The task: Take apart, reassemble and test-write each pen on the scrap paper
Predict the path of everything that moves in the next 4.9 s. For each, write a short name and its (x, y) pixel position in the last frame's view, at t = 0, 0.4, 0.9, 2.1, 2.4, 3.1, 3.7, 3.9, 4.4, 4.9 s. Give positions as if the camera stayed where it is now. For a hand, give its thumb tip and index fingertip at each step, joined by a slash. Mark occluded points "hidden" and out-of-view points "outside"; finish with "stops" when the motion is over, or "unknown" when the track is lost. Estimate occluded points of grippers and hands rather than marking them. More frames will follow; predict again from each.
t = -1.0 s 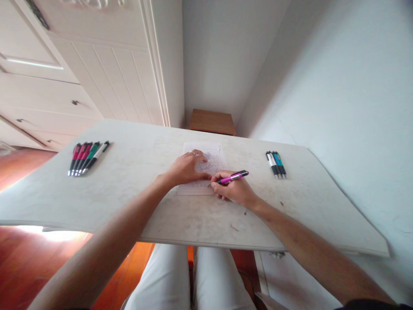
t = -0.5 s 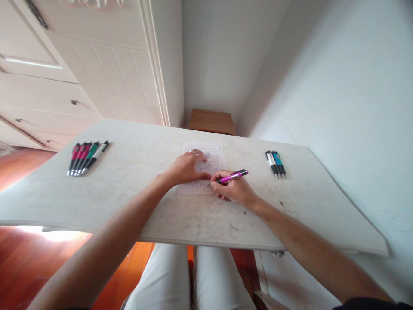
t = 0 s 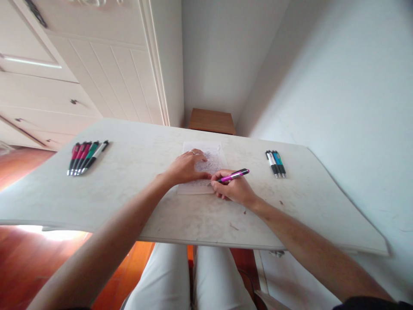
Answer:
purple pen with black grip: (232, 176) (232, 177) (232, 177) (233, 176) (234, 174) (237, 173) (235, 173) (234, 174) (238, 171) (249, 159)
right hand: (211, 184)/(213, 185) (211, 185)/(213, 185) (210, 185)/(213, 185) (211, 186)/(213, 185) (213, 182)/(215, 183) (213, 179)/(215, 180) (213, 180)/(214, 181) (213, 181)/(214, 182) (214, 177)/(216, 178) (230, 156)/(232, 159)

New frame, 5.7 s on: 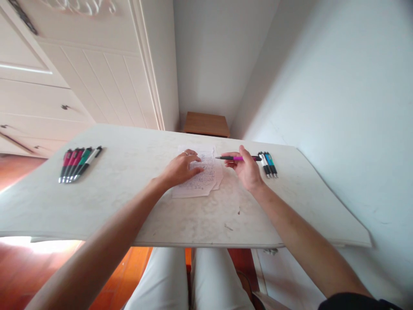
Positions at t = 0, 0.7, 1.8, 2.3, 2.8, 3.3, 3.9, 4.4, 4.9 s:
purple pen with black grip: (238, 158) (236, 166) (245, 157) (271, 152) (278, 161) (277, 164) stops
left hand: (203, 169)/(202, 163) (192, 156)/(193, 158) stops
right hand: (242, 145)/(225, 157) (251, 145)/(226, 164) (246, 139)/(239, 146) (269, 150)/(266, 151) (277, 159)/(275, 158) (276, 158)/(275, 159) (277, 157)/(274, 159) (274, 156)/(273, 158) (276, 149)/(270, 151)

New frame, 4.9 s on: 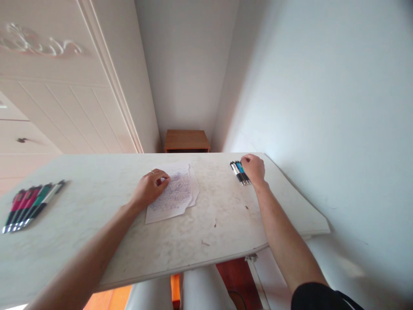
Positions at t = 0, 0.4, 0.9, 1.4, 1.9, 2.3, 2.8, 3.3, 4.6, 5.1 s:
white pen barrel with black clip: (45, 201) (45, 201) (45, 201) (45, 201) (46, 201) (107, 182) (180, 170) (164, 174) (178, 171) (179, 173)
left hand: (168, 179)/(169, 181) (162, 176)/(165, 178) (90, 188)/(88, 186) (39, 212)/(43, 212) (36, 212)/(41, 216) (100, 188)/(102, 190) (174, 170)/(171, 166) (161, 163)/(165, 162) (171, 176)/(170, 171) (166, 176)/(170, 174)
right hand: (244, 159)/(240, 161) (200, 176)/(199, 180) (199, 179)/(199, 183) (200, 181)/(199, 183) (199, 181)/(199, 183) (199, 181)/(197, 184) (199, 180)/(196, 184) (195, 174)/(194, 177) (197, 163)/(201, 175) (197, 166)/(201, 179)

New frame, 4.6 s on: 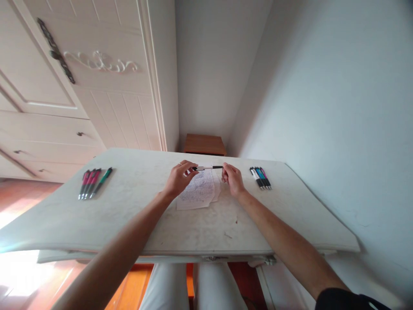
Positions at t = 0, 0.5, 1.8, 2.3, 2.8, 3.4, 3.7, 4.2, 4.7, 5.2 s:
white pen barrel with black clip: (205, 168) (205, 170) (203, 171) (205, 169) (204, 168) (204, 168) (203, 171) (198, 169) stops
left hand: (200, 171)/(199, 167) (195, 171)/(198, 170) (194, 165)/(193, 177) (196, 166)/(192, 174) (198, 170)/(194, 166) (199, 171)/(194, 166) (193, 165)/(191, 178) (190, 163)/(187, 174) (187, 163)/(187, 167) (189, 163)/(189, 166)
right hand: (223, 163)/(225, 174) (223, 165)/(225, 177) (221, 168)/(221, 178) (223, 165)/(222, 176) (224, 165)/(222, 176) (224, 165)/(223, 176) (223, 166)/(222, 176) (225, 165)/(223, 173) (229, 173)/(223, 172) (226, 174)/(221, 172)

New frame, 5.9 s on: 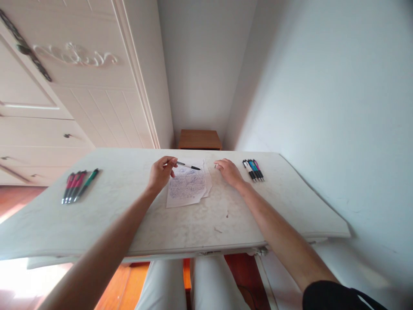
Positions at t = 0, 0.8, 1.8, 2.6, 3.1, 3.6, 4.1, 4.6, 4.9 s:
white pen barrel with black clip: (185, 164) (193, 166) (191, 170) (193, 165) stops
left hand: (177, 159)/(177, 163) (185, 166)/(185, 164) (183, 166)/(182, 172) (185, 165)/(183, 165) (188, 169)/(184, 160) (186, 167)/(183, 159) (182, 163)/(180, 178) (182, 162)/(181, 174) (182, 162)/(183, 162)
right hand: (218, 166)/(212, 164) (206, 167)/(204, 174) (203, 173)/(202, 177) (205, 169)/(204, 173) stops

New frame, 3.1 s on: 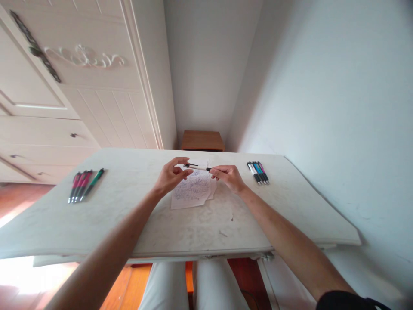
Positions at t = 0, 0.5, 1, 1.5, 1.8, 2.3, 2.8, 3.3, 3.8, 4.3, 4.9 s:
white pen barrel with black clip: (196, 167) (196, 168) (196, 169) (196, 169) (195, 167) (195, 168) (193, 168) (188, 164) (181, 167) (183, 167) (187, 171)
black pen grip section: hidden hidden hidden hidden hidden hidden (210, 169) (218, 165) (222, 167) (221, 171) (224, 173)
thin ink refill: hidden hidden hidden hidden hidden hidden hidden (206, 165) (212, 167) (209, 174) (207, 175)
left hand: (193, 170)/(189, 161) (191, 168)/(188, 160) (188, 164)/(185, 179) (187, 163)/(186, 175) (188, 164)/(188, 163) (185, 161)/(182, 177) (187, 164)/(185, 174) (184, 161)/(184, 164) (175, 166)/(180, 164) (181, 169)/(182, 166) (180, 174)/(181, 172)
right hand: (210, 171)/(209, 174) (210, 171)/(209, 174) (210, 172)/(209, 176) (211, 172)/(209, 175) (211, 171)/(210, 175) (211, 171)/(210, 175) (212, 171)/(211, 175) (218, 168)/(217, 170) (223, 168)/(222, 171) (221, 173)/(221, 174) (225, 175)/(222, 173)

